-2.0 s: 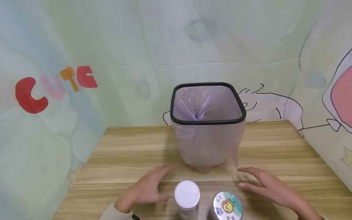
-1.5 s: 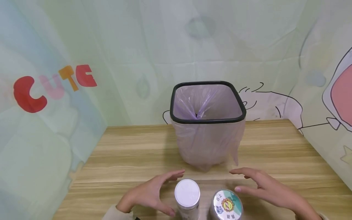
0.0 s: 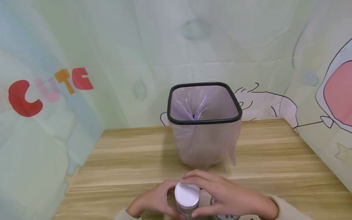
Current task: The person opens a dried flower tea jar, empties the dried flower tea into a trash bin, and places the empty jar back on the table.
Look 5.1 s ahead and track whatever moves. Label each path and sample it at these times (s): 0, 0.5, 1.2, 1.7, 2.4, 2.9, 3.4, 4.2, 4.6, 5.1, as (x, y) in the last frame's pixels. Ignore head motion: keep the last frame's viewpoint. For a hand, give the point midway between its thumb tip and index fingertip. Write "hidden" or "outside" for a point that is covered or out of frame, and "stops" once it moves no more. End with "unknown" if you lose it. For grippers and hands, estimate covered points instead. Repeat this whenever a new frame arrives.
clear plastic tea jar with floral label: (187, 210) (187, 199) (186, 190) (187, 182) (186, 182) (187, 180) stops
round silver jar lid: (187, 193) (197, 186) (200, 177) (204, 173) (203, 174) (205, 174) stops
left hand: (181, 202) (184, 194) (185, 184) (186, 180) stops
right hand: (181, 197) (185, 186) (189, 177) (190, 174) (192, 179) (189, 173) (189, 173) (188, 171) (191, 174) (190, 174)

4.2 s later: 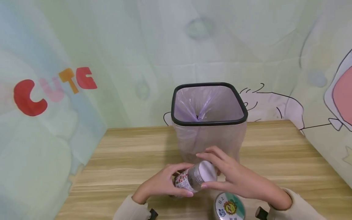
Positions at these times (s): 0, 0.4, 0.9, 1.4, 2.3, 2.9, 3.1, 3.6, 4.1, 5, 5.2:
round silver jar lid: (207, 172) (208, 174) (210, 174) (210, 175) (211, 174) (210, 177) (211, 176) (212, 175) (217, 174) (232, 174) (236, 175)
right hand: (192, 172) (195, 176) (194, 176) (198, 178) (204, 181) (196, 181) (196, 177) (201, 179) (205, 177) (218, 176) (222, 176)

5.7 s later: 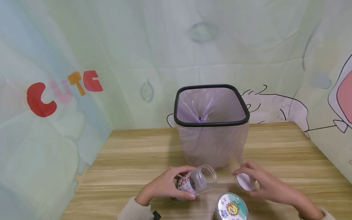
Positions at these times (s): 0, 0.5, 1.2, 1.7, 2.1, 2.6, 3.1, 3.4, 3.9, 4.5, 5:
clear plastic tea jar with floral label: (193, 182) (192, 182) (193, 183) (191, 182) (189, 181) (186, 176) (181, 174) (178, 171) (173, 169) (171, 166) (169, 160)
round silver jar lid: (245, 182) (249, 186) (249, 189) stops
left hand: (189, 182) (189, 182) (189, 183) (188, 182) (186, 180) (182, 176) (177, 173) (174, 170) (169, 166) (167, 164) (165, 158)
right hand: (232, 182) (234, 187) (235, 192) (234, 193) (234, 193) (234, 188) (237, 164) (242, 145) (240, 119) (229, 112) (228, 115)

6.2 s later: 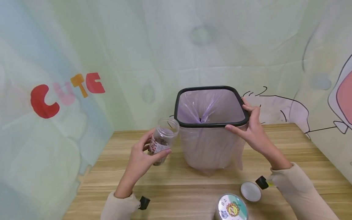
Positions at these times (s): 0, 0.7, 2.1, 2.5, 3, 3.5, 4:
clear plastic tea jar with floral label: (162, 141) (156, 125) (159, 109) (161, 106) (162, 103) (164, 101) (168, 100)
left hand: (159, 139) (154, 126) (154, 109) (158, 106) (160, 103) (164, 102) (168, 101)

